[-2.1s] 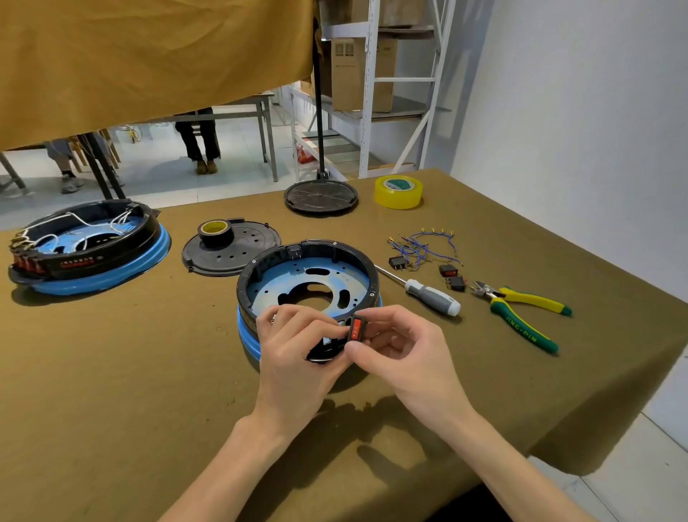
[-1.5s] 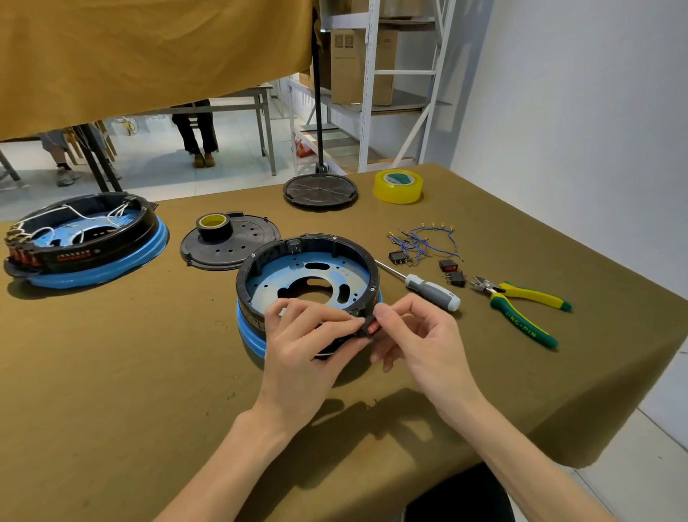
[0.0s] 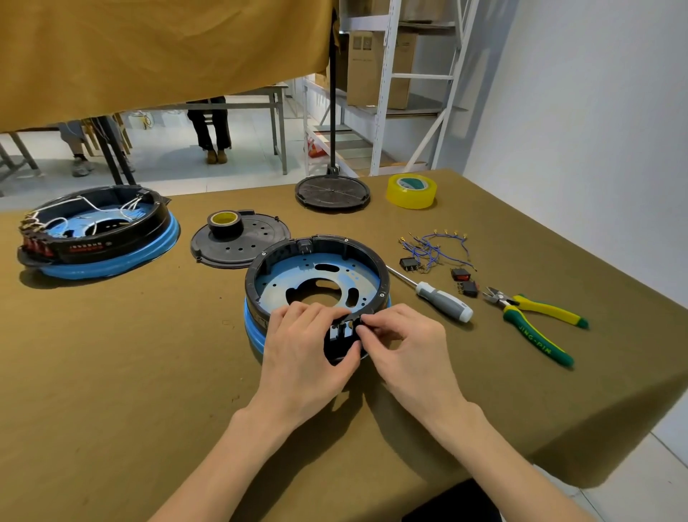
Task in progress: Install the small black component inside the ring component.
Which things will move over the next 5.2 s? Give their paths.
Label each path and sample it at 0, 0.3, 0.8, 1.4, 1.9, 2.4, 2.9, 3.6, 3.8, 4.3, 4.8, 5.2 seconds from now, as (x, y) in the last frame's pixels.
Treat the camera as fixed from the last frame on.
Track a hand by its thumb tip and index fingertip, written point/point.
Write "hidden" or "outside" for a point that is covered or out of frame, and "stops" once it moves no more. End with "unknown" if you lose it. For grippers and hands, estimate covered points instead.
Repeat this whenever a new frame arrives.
small black switch with red rocker: (409, 263) (409, 263) (409, 263) (409, 263) (409, 263) (409, 263) (410, 258) (413, 247) (389, 268) (341, 307) (337, 319) (341, 326)
left hand: (361, 341)/(347, 315) (358, 338)/(341, 318) (350, 338)/(337, 317) (354, 338)/(340, 319) (355, 334)/(339, 318) (354, 340)/(336, 318) (362, 329)/(343, 314) (354, 325)/(340, 304) (348, 326)/(342, 298) (329, 312)/(339, 298) (331, 317)/(331, 306) (333, 321)/(333, 310)
right hand: (363, 330)/(360, 314) (368, 336)/(363, 299) (361, 325)/(353, 307) (364, 328)/(353, 310) (362, 324)/(351, 310) (366, 322)/(355, 307) (398, 258)/(414, 260) (400, 242)/(400, 241) (389, 259)/(380, 265) (342, 322)/(336, 292) (339, 326)/(331, 300) (345, 333)/(334, 315)

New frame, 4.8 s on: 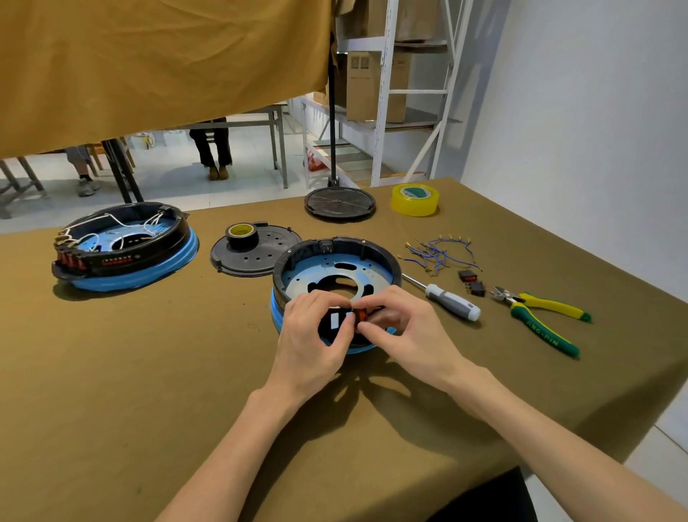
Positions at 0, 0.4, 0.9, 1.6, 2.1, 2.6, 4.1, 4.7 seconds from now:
small black switch with red rocker: (360, 316) (364, 322) (367, 318) (373, 313) (376, 329) (384, 328) (367, 328) (364, 328)
left hand: (353, 316)/(352, 305) (355, 319)/(354, 310) (351, 323)/(346, 302) (368, 317)/(369, 291) (379, 339)/(373, 315) (379, 339)/(374, 313) (362, 317)/(351, 280) (360, 315)/(348, 286)
right hand: (361, 323)/(353, 299) (366, 330)/(356, 313) (378, 327)/(374, 310) (383, 316)/(373, 300) (382, 332)/(375, 314) (394, 332)/(383, 316) (371, 337)/(365, 309) (368, 338)/(370, 313)

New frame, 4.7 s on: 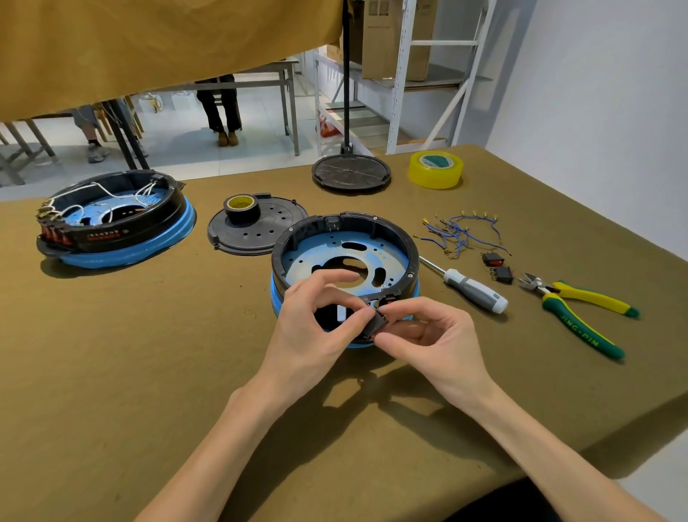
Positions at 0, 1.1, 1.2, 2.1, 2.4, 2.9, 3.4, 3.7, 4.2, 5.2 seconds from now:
small black switch with red rocker: (373, 325) (378, 322) (374, 318) (375, 309) (375, 308) (377, 305) (382, 310) stops
left hand: (368, 309)/(355, 274) (364, 323)/(360, 290) (366, 325)/(361, 292) (370, 319)/(357, 293) (369, 315)/(355, 295) (371, 314)/(350, 291) (369, 302)/(353, 290) (365, 295)/(356, 283) (364, 311)/(349, 290) (369, 308)/(355, 287)
right hand: (377, 336)/(380, 307) (376, 333)/(382, 295) (374, 329)/(376, 300) (380, 312)/(379, 287) (384, 314)/(380, 292) (378, 308)/(383, 278) (386, 295)/(388, 278) (395, 292)/(387, 275) (392, 298)/(385, 278) (500, 272)/(504, 267)

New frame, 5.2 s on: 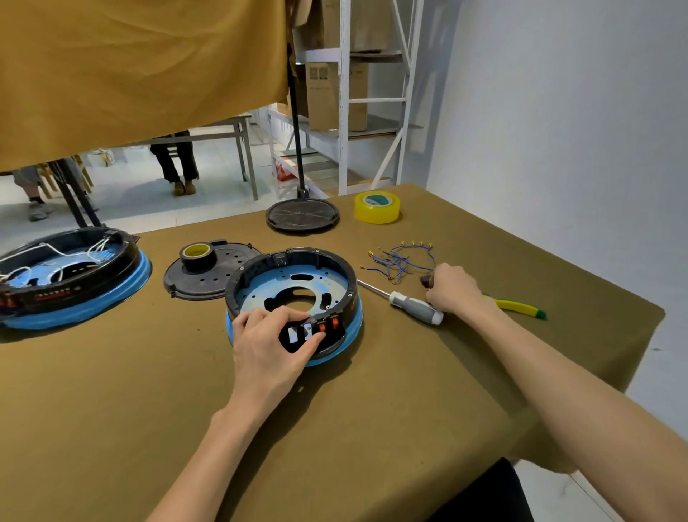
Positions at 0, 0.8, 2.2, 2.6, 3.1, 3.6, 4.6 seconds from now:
small black switch with red rocker: (433, 286) (317, 320) (321, 341) (325, 333) (319, 336) (319, 336) (318, 329)
left hand: (319, 335)/(305, 317) (312, 322)/(311, 307) (302, 321)/(310, 329) (304, 332)/(308, 319) (319, 337)/(307, 319) (318, 340)/(305, 317) (312, 334)/(301, 319)
right hand: (434, 291)/(438, 287) (318, 333)/(312, 307) (320, 347)/(321, 335) (316, 340)/(326, 323) (312, 350)/(318, 333) (326, 345)/(321, 334) (322, 335)/(320, 316)

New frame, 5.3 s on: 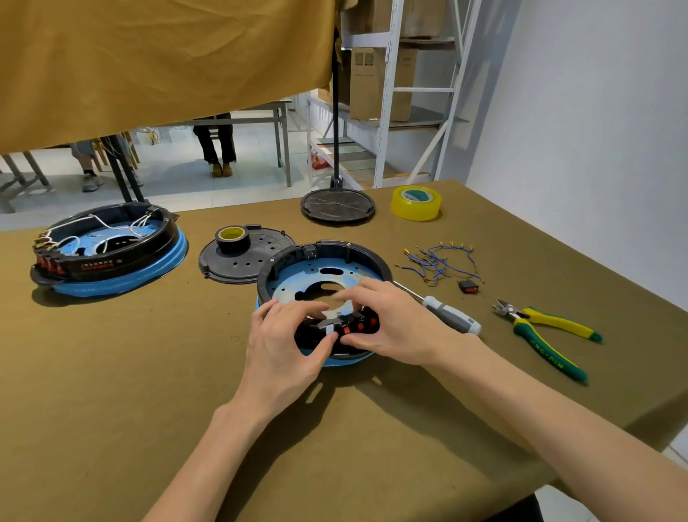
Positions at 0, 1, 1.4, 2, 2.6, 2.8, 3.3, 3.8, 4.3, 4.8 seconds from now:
small black switch with red rocker: (468, 286) (468, 286) (466, 282) (456, 280) (380, 294) (356, 318) (348, 311) (348, 313) (334, 337) (328, 335)
left hand: (335, 332)/(329, 307) (332, 329)/(327, 316) (340, 330)/(327, 315) (333, 332)/(327, 314) (333, 333)/(329, 313) (334, 329)/(334, 306) (337, 317)/(342, 302) (332, 317)/(344, 307) (324, 335)/(334, 310) (323, 337)/(332, 307)
right hand: (342, 334)/(335, 304) (352, 322)/(347, 287) (468, 286)/(467, 282) (448, 282)/(456, 282) (375, 303)/(375, 278) (355, 329)/(356, 297) (351, 323)/(344, 294) (353, 316)/(343, 294) (335, 344)/(326, 314) (331, 346)/(324, 326)

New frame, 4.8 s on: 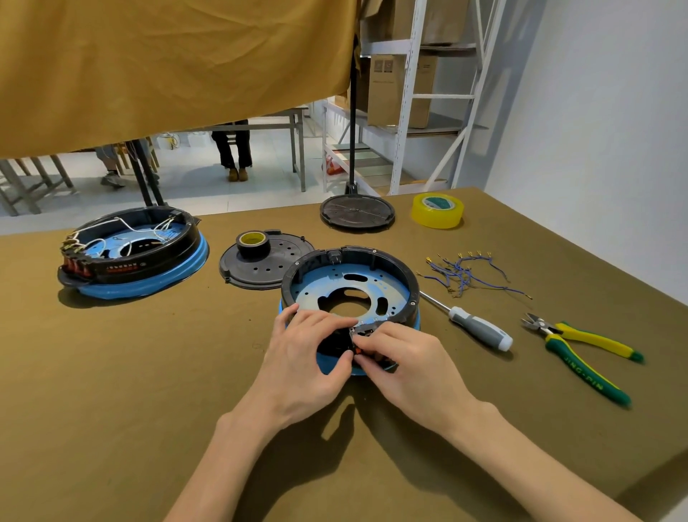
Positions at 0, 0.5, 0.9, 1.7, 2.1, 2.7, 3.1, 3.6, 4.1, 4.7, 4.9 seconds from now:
small black switch with red rocker: (356, 348) (356, 341) (353, 341) (352, 339) (349, 336) (353, 333) (352, 331) (353, 341) (353, 341) hidden hidden
left hand: (350, 350)/(358, 318) (350, 353)/(351, 326) (348, 350)/(350, 316) (351, 348)/(350, 312) (348, 345)/(350, 312) (351, 341)/(349, 316) (347, 337)/(348, 317) (341, 334)/(348, 319) (349, 336)/(348, 320) (369, 335)/(343, 325) (364, 339)/(339, 325)
right hand: (358, 358)/(350, 338) (360, 361)/(356, 347) (358, 361)/(350, 332) (366, 361)/(350, 338) (359, 352)/(345, 336) (353, 339)/(359, 324) (349, 335)/(355, 324) (369, 340)/(364, 321) (381, 334)/(369, 313) (379, 331)/(377, 313) (370, 335)/(364, 301)

